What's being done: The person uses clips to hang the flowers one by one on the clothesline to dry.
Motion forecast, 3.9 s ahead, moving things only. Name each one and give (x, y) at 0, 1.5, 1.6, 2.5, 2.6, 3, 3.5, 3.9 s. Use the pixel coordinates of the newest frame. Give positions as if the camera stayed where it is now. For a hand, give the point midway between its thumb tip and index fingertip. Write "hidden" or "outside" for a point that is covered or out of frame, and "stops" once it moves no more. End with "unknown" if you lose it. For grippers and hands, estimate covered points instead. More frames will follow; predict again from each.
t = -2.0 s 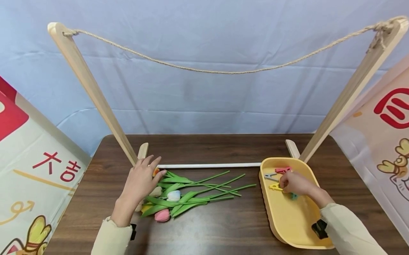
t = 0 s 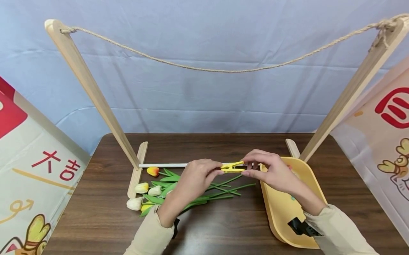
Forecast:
yellow clothespin: (233, 167) (258, 166) (258, 167) (244, 157) (240, 153) (214, 128) (188, 83) (181, 59)
pale peach tulip: hidden (180, 188) (173, 176) (165, 112) (165, 112) (166, 111) (164, 108) (163, 107)
left hand: (228, 170) (178, 190) (173, 181) (170, 123) (170, 122) (171, 121) (170, 119) (169, 118)
right hand: (247, 168) (270, 167) (269, 167) (256, 156) (252, 153) (228, 128) (203, 84) (196, 59)

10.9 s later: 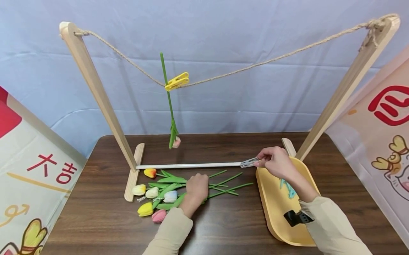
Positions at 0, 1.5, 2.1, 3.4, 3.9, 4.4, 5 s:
gray clothespin: (250, 162) (253, 161) (236, 135) (195, 85) stops
pale blue tulip: (201, 191) (195, 109) (192, 108) (186, 109) stops
left hand: (209, 184) (200, 114) (198, 113) (192, 116) stops
right hand: (264, 161) (266, 159) (248, 134) (208, 82) (206, 82) (226, 92) (267, 134)

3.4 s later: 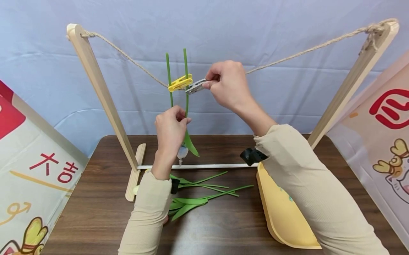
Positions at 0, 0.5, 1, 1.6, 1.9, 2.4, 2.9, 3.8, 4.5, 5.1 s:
red clothespin: (279, 171) (279, 171) (279, 171) (279, 171) (279, 171) (278, 170) (278, 171) (241, 165) (231, 162) (245, 162)
left hand: (194, 117) (194, 117) (193, 117) (194, 118) (193, 121) (198, 130) (201, 138) (236, 167) (228, 166) (226, 181)
right hand: (210, 83) (208, 83) (227, 94) (268, 136) (283, 157) (280, 173) (282, 169) (253, 161) (243, 162) (256, 162)

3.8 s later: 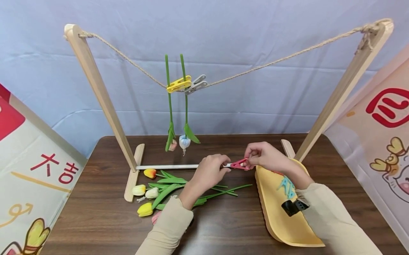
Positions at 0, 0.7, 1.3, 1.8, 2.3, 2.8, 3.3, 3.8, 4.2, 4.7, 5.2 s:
red clothespin: (240, 164) (230, 162) (244, 162) (259, 165) (268, 162) (269, 164) (268, 164) (265, 159) (250, 146) (224, 111) (219, 77)
deep pink tulip: (204, 199) (204, 199) (204, 199) (205, 198) (205, 190) (203, 161) (209, 131) (205, 121) (204, 119) (202, 116) (202, 114)
left hand: (235, 167) (227, 166) (225, 182) (218, 193) (215, 186) (216, 154) (217, 128) (212, 118) (210, 117) (209, 114) (209, 112)
right hand: (252, 161) (242, 162) (254, 162) (270, 165) (279, 162) (280, 163) (279, 163) (276, 158) (261, 144) (239, 109) (234, 75)

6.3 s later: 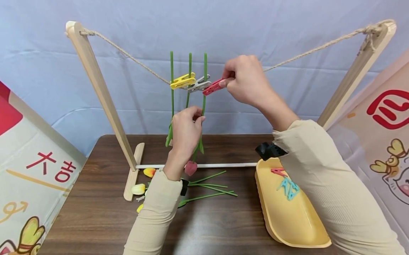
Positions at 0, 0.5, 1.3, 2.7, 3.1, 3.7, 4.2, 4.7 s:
light blue clothespin: (284, 184) (284, 184) (284, 184) (284, 184) (279, 186) (278, 187) (276, 176) (255, 162)
deep pink tulip: (203, 115) (204, 114) (204, 112) (207, 108) stops
left hand: (210, 113) (211, 113) (210, 112) (206, 116) (204, 122) (201, 126) (201, 132) (224, 157)
right hand: (228, 82) (227, 83) (246, 107) (282, 180) (282, 186) (279, 185) (285, 171) (268, 159)

